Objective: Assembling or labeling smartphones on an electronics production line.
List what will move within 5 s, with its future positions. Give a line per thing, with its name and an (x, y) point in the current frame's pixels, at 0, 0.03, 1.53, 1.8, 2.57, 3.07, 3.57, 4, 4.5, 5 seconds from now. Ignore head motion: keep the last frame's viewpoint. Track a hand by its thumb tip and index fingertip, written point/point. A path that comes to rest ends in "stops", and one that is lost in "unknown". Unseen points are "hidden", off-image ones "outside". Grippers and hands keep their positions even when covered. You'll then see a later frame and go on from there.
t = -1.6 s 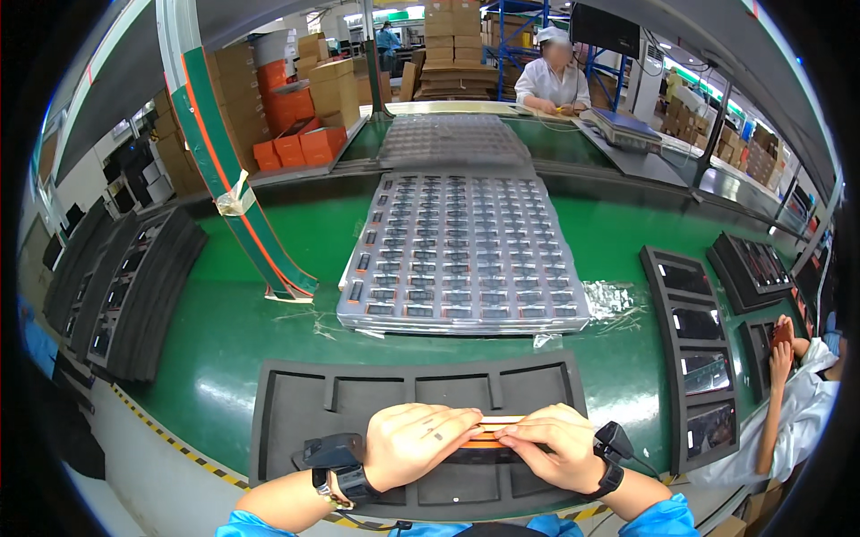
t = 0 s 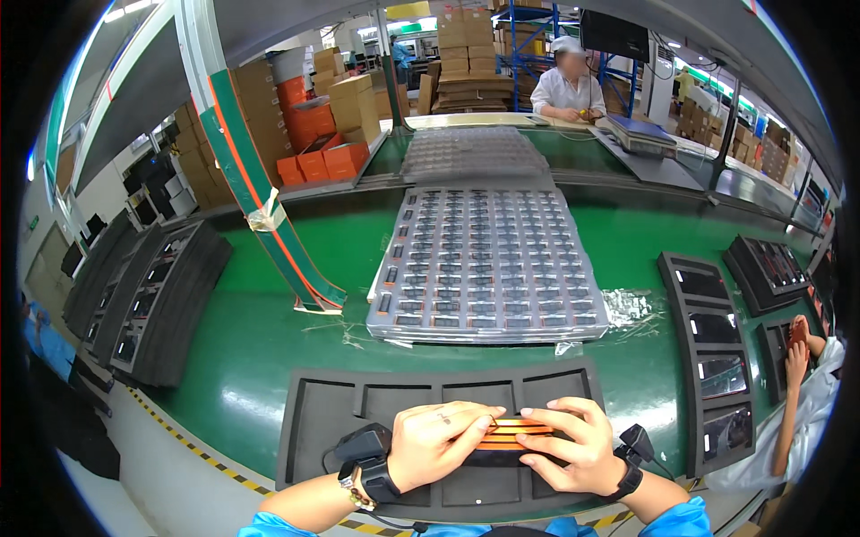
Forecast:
black foam tray: (443, 436) (443, 436) (443, 436) (443, 436) (443, 436) (443, 436) (443, 436) (443, 436) (443, 436) (534, 459)
orange-edged smartphone: (500, 448) (497, 448) (505, 455) (507, 454) (505, 394) (489, 410) (485, 412) (572, 421) (551, 431) (643, 476)
orange-edged smartphone: (501, 439) (498, 439) (507, 445) (508, 445) (493, 378) (456, 423) (473, 461) (469, 437) (469, 437) (578, 473)
orange-edged smartphone: (504, 431) (501, 431) (510, 437) (511, 437) (485, 367) (438, 417) (404, 427) (396, 435) (396, 435) (490, 448)
orange-edged smartphone: (507, 423) (504, 423) (511, 429) (513, 428) (478, 362) (423, 418) (373, 416) (312, 421) (326, 424) (371, 399)
left hand: (483, 416)/(491, 411) (481, 415)/(491, 411) (484, 427)/(493, 427) (486, 428)/(489, 429) (492, 424)/(461, 382) (436, 410)/(447, 408) (391, 426)/(379, 419) (311, 412)/(311, 402) (289, 436)/(271, 420) (272, 396)/(307, 394)
right hand: (525, 455)/(524, 438) (524, 457)/(523, 438) (539, 452)/(545, 447) (535, 466)/(541, 455) (552, 422)/(553, 393) (492, 409)/(485, 403) (482, 420)/(495, 398) (569, 422)/(576, 391) (594, 428)/(615, 385) (682, 466)/(663, 461)

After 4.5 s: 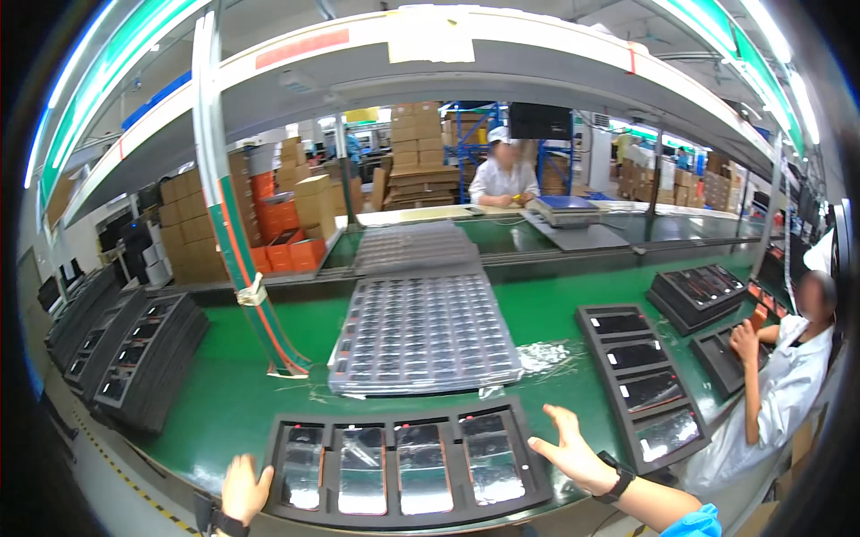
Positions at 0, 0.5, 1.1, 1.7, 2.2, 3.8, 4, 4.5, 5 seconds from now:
black foam tray: (396, 466) (467, 463) (660, 368) (651, 368) (654, 367) stops
black foam tray: (140, 345) (140, 345) (140, 345) (140, 345) (140, 345) (136, 350) (143, 353) (239, 446) (358, 447)
orange-edged smartphone: (492, 456) (590, 484) (693, 419) (682, 431) (684, 432) hidden hidden hidden (695, 423)
orange-edged smartphone: (423, 467) (510, 475) (668, 369) (658, 378) (661, 377) hidden hidden (669, 379) (669, 379)
orange-edged smartphone: (361, 469) (429, 454) (649, 340) (641, 343) stops
orange-edged smartphone: (302, 466) (339, 424) (633, 315) (623, 313) stops
orange-edged smartphone: hidden hidden hidden hidden hidden (158, 313) (158, 308) (207, 396) (276, 421)
orange-edged smartphone: hidden hidden hidden hidden hidden (143, 331) (142, 327) (180, 426) (289, 442)
orange-edged smartphone: hidden hidden hidden hidden hidden (132, 357) (140, 355) (244, 461) (373, 456)
orange-edged smartphone: hidden hidden hidden hidden hidden (113, 385) (128, 384) (266, 509) (450, 467)
left hand: (270, 474)/(254, 460) (265, 418)/(291, 420) (389, 432)/(420, 437) (374, 442)/(382, 447) (375, 444)/(383, 448) (132, 406)/(128, 396) (156, 418)/(151, 401) (336, 506)/(319, 488) (324, 492)/(307, 459)
right hand: (527, 447)/(544, 415) (623, 467)/(604, 467) (710, 426)/(702, 415) (698, 435)/(701, 428) (697, 438)/(713, 426) (552, 461)/(541, 454) (442, 485)/(433, 481) (312, 467)/(305, 462) (483, 425)/(491, 401)

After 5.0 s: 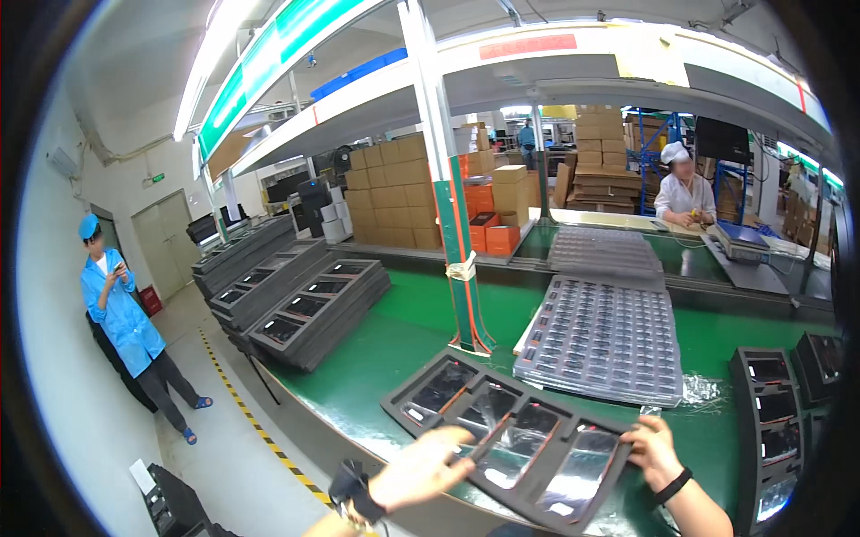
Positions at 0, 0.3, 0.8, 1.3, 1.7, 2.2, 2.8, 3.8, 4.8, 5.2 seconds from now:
black foam tray: (508, 432) (553, 438) (551, 446) stops
orange-edged smartphone: (438, 391) (473, 416) (461, 423) (478, 410) (516, 436) (518, 436) (547, 424) (619, 437) (648, 436) (581, 441)
orange-edged smartphone: (480, 416) (540, 432) (591, 445) (591, 445) (591, 445) (601, 446) (651, 435) (714, 428) (713, 432) (681, 418)
orange-edged smartphone: (520, 444) (576, 445) (574, 450) (574, 450) (574, 450) (574, 450) (574, 450) (617, 454) (643, 450) (590, 418)
orange-edged smartphone: (580, 473) (639, 452) (638, 452) (638, 452) (638, 452) (638, 452) (638, 452) (638, 452) (636, 457) (579, 403)
left hand: (473, 467)/(469, 433) (475, 409)/(461, 386) (465, 413)/(458, 397) (491, 410)/(477, 387) (529, 435)/(506, 411) (516, 429)/(508, 437) (554, 416)/(554, 424) (625, 428)/(621, 436) (653, 434)/(647, 442) (570, 451)/(563, 436)
right hand: (627, 440)/(639, 419) (666, 412)/(678, 396) (687, 394)/(686, 396) (668, 406)/(672, 400) (666, 409)/(670, 402) (663, 409)/(668, 402) (663, 410)/(668, 402) (666, 406)/(672, 401) (676, 404)/(678, 399) (677, 406)/(679, 400)

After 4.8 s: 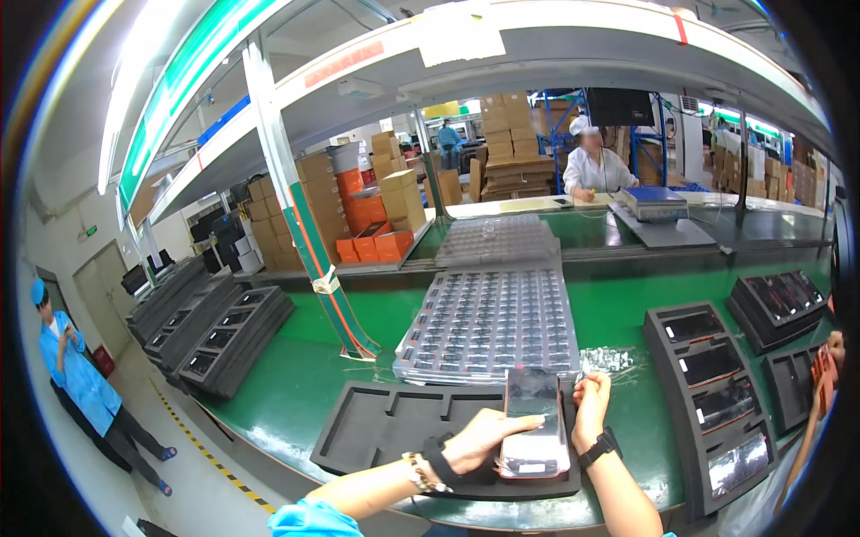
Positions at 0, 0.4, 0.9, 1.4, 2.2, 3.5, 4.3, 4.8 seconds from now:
orange-edged smartphone: (532, 422) (463, 432) (468, 449) (472, 448) (466, 442) stops
orange-edged smartphone: (533, 430) (458, 414) (426, 420) (427, 410) (415, 403) (415, 408) (413, 407) (407, 402)
orange-edged smartphone: (533, 436) (471, 408) (480, 424) (484, 424) (474, 431) (478, 427) stops
orange-edged smartphone: (535, 443) (463, 394) (482, 411) (488, 411) (481, 426) (487, 423) stops
left hand: (535, 420)/(537, 428) (452, 443)/(443, 429) (453, 455)/(448, 440) (457, 454)/(457, 437) (452, 452)/(462, 422) (455, 450)/(468, 418) (453, 451)/(467, 418) (460, 437)/(466, 410)
right hand: (584, 380)/(586, 375) (583, 383)/(584, 376) (573, 384)/(571, 382) (515, 397)/(500, 399) (487, 384)/(485, 364) (492, 338)/(493, 335) (497, 318)/(500, 316) (488, 320)/(492, 317)

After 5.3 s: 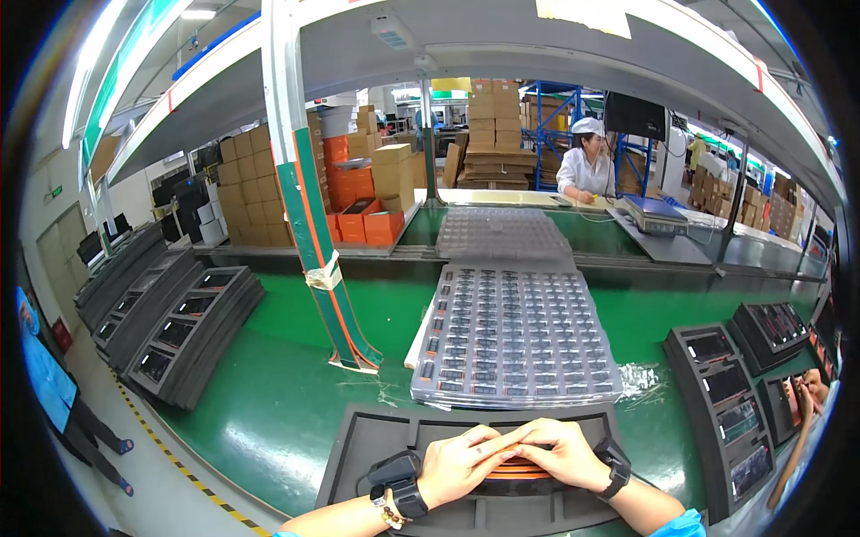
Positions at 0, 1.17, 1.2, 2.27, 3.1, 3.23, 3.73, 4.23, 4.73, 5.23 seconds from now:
left hand: (507, 454)/(521, 427) (504, 458)/(508, 450) (506, 459)/(511, 451) (503, 456)/(505, 450) (503, 449)/(507, 444) (500, 450)/(502, 445) (502, 452)/(505, 450) (504, 454)/(507, 450) unknown
right hand: (514, 452)/(510, 443) (556, 456)/(560, 432) (552, 459)/(559, 437) (560, 449)/(561, 438) (538, 467)/(536, 456) (528, 464)/(517, 457) (554, 449)/(558, 443) (553, 460)/(556, 452) (553, 458)/(554, 452) (536, 464)/(549, 459)

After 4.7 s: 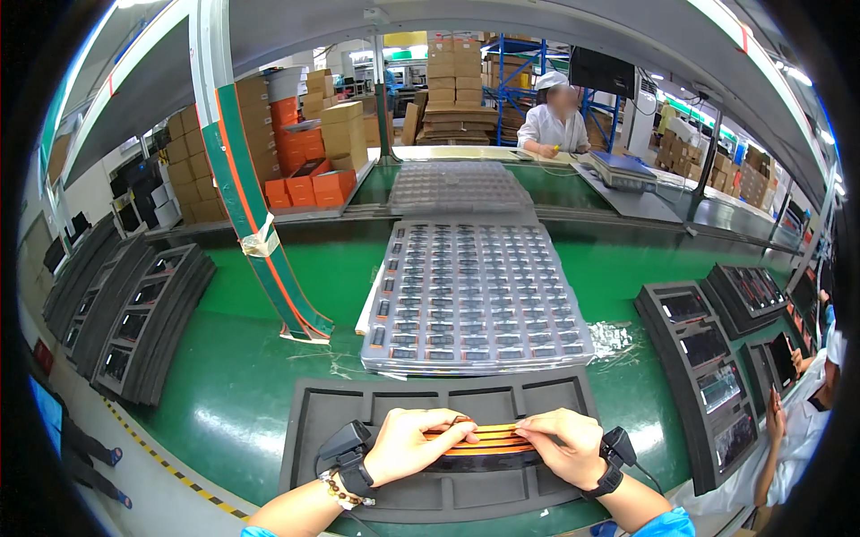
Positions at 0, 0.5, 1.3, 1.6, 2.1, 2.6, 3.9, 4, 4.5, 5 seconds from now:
orange-edged smartphone: (484, 452) (470, 452) hidden hidden (499, 453) (505, 454) (483, 458) (485, 457) hidden hidden
orange-edged smartphone: (486, 444) (471, 443) hidden hidden (494, 445) (504, 445) (486, 449) (488, 448) hidden hidden
right hand: (522, 432)/(522, 426) (503, 441)/(516, 435) (458, 465)/(475, 451) (476, 446)/(487, 439) (526, 436)/(532, 432) (539, 420)/(536, 410) (514, 466)/(522, 448) (515, 467)/(525, 450) (458, 450)/(463, 434) (460, 427)/(471, 415)

